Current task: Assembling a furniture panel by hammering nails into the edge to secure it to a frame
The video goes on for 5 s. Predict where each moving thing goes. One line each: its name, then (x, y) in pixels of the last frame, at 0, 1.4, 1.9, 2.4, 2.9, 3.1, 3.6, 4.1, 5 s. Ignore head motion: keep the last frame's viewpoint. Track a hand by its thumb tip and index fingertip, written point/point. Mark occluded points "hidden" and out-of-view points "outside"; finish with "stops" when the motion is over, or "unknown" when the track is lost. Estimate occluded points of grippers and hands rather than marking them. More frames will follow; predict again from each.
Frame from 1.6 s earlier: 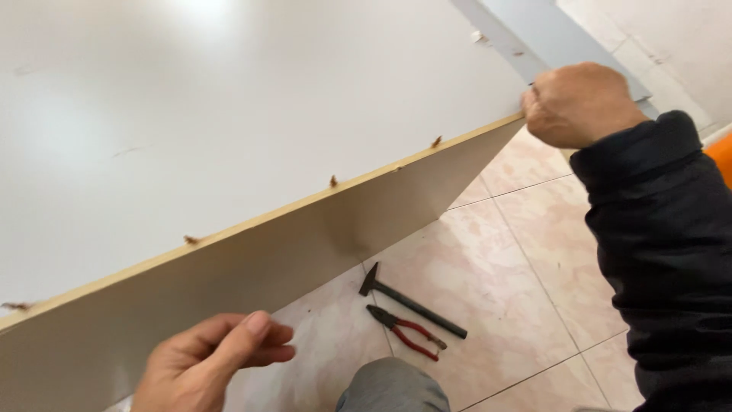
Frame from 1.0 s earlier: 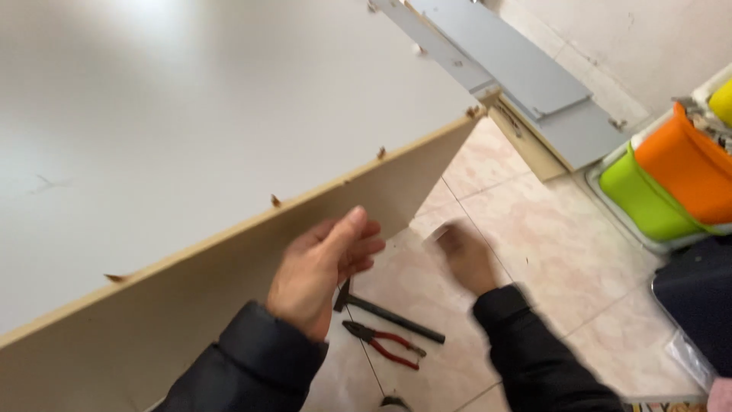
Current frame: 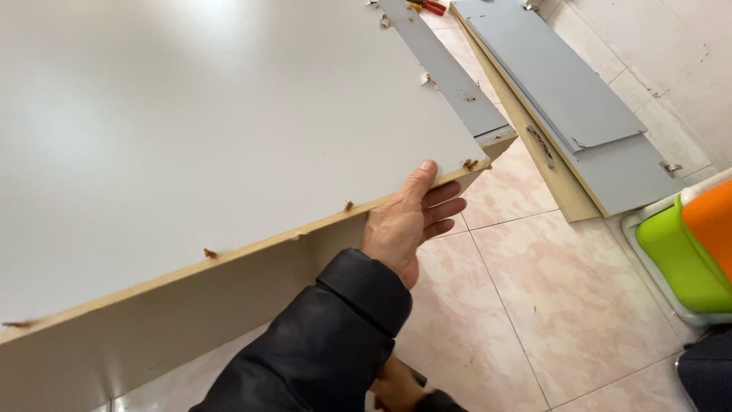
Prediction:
red-handled pliers: hidden (419, 225) (422, 262) (338, 273) (353, 261) (477, 255) (447, 247) (457, 244) (417, 342)
left hand: (430, 165)/(444, 171) (428, 181)/(470, 180) (427, 176)/(466, 177) (440, 178)/(468, 185) (437, 177)/(466, 175) (437, 177)/(470, 178) (432, 178)/(469, 179) (435, 181)/(472, 177) (463, 180)/(481, 185)

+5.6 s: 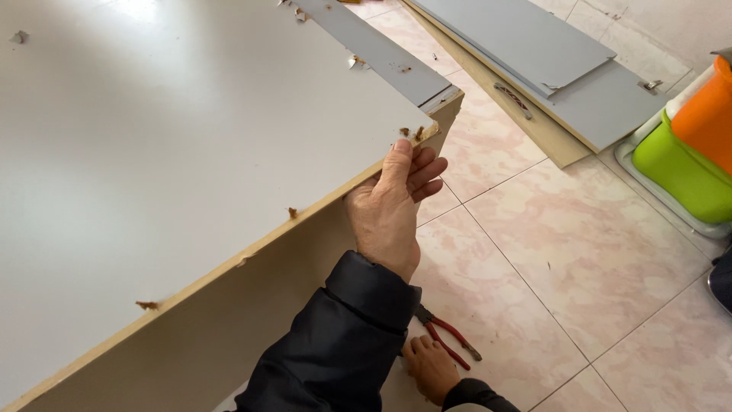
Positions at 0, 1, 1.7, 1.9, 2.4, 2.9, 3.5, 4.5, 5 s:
black-handled hammer: hidden (553, 210) (507, 145) (532, 131) (508, 150) (483, 165) (488, 158) (454, 206) (360, 227)
left hand: (402, 143)/(421, 151) (399, 148)/(426, 158) (398, 148)/(426, 159) (399, 148)/(427, 160) (401, 147)/(429, 161) (402, 149)/(430, 160) (399, 149)/(430, 160) (331, 200)/(366, 206) (260, 226)/(295, 234)
right hand: (410, 366)/(404, 351) (558, 284)/(567, 252) (580, 202)/(589, 141) (574, 202)/(577, 142) (564, 208)/(566, 153) (558, 211)/(559, 157) (569, 186)/(561, 132) (513, 254)/(517, 224) (461, 253)/(447, 198)

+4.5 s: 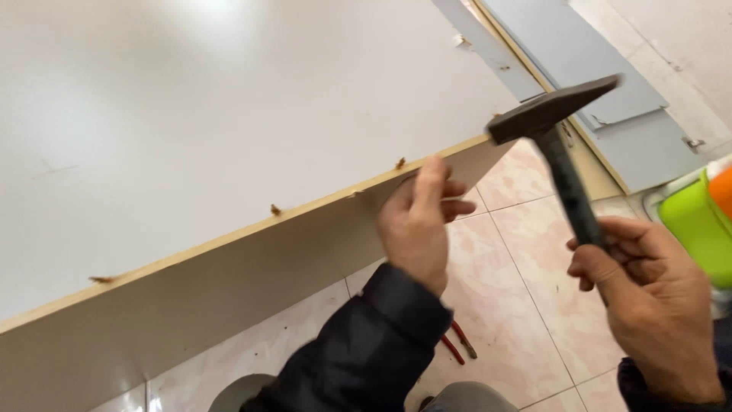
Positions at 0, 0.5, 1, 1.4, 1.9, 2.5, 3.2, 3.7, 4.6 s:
black-handled hammer: (568, 189) (509, 179) (501, 179) (558, 153) (538, 154) (580, 150) (514, 171) (558, 142) (482, 173)
left hand: (434, 160)/(457, 176) (368, 168)/(392, 184) (371, 171)/(394, 187) (374, 171)/(400, 193) (373, 170)/(400, 192) (379, 167)/(402, 189) (373, 169)/(399, 188) (379, 171)/(406, 192) (371, 170)/(397, 184)
right hand: (584, 252)/(594, 226) (550, 236)/(551, 183) (547, 240)/(542, 187) (575, 229)/(577, 174) (570, 232)/(573, 176) (594, 233)/(606, 171) (559, 239)/(559, 189) (576, 229)/(580, 168) (532, 233)/(524, 189)

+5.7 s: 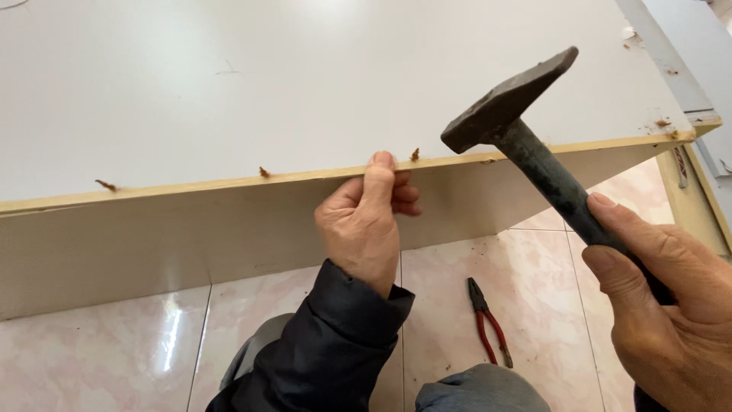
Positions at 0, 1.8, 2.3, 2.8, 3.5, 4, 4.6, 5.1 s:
black-handled hammer: (552, 183) (521, 170) (520, 178) (559, 179) (607, 180) (387, 179) (364, 175) (377, 164)
left hand: (382, 155)/(408, 175) (382, 161)/(406, 188) (385, 160)/(411, 187) (385, 162)/(410, 190) (346, 175)/(361, 196) (225, 167)/(256, 189) (226, 171)/(258, 198) (227, 172)/(257, 198)
right hand: (595, 246)/(601, 194) (584, 236)/(577, 195) (570, 245)/(569, 194) unknown

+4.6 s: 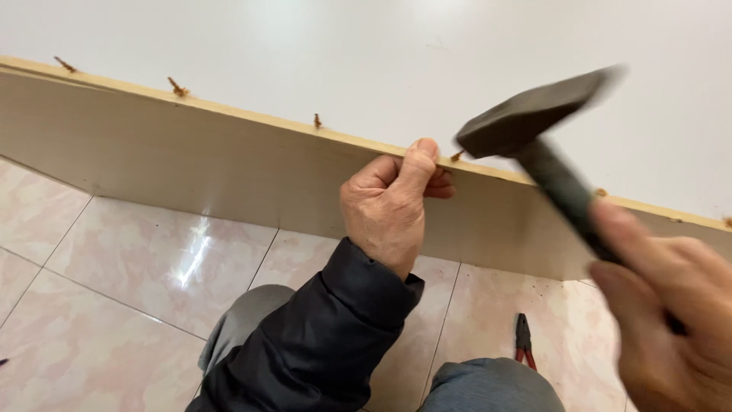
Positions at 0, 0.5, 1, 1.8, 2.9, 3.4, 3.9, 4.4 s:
black-handled hammer: (563, 189) (563, 181) (551, 185) (552, 178) (561, 191) (509, 175) (442, 155) (438, 141)
left hand: (428, 141)/(443, 175) (430, 143)/(442, 175) (429, 144)/(444, 177) (430, 145)/(442, 178) (431, 146)/(441, 179) (438, 162)/(444, 185) (309, 112)/(326, 151) (304, 116)/(305, 163)
right hand: (600, 260)/(611, 207) (623, 252)/(619, 188) (604, 250)/(601, 195) (615, 250)/(610, 183) (626, 264)/(631, 196) unknown

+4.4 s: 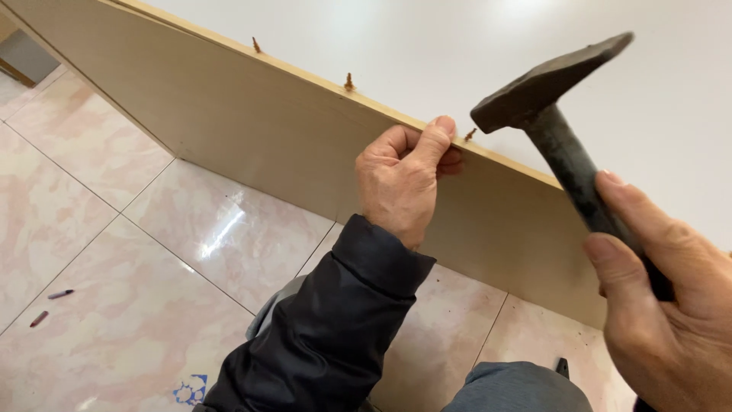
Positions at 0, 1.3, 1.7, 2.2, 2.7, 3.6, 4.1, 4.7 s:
black-handled hammer: (568, 162) (560, 164) (637, 147) (555, 164) (547, 166) (464, 88) (458, 75) (489, 47)
left hand: (446, 119)/(437, 160) (438, 120)/(436, 165) (436, 119)/(432, 163) (434, 118)/(430, 162) (433, 116)/(432, 162) (323, 62)/(316, 104) (318, 62)/(312, 108) (317, 62)/(316, 111)
right hand: (599, 234)/(603, 179) (609, 240)/(610, 180) (647, 246)/(659, 175) (598, 237)/(599, 186) (579, 238)/(584, 181) (496, 160)/(495, 100) (494, 154)/(496, 85) (515, 141)/(525, 75)

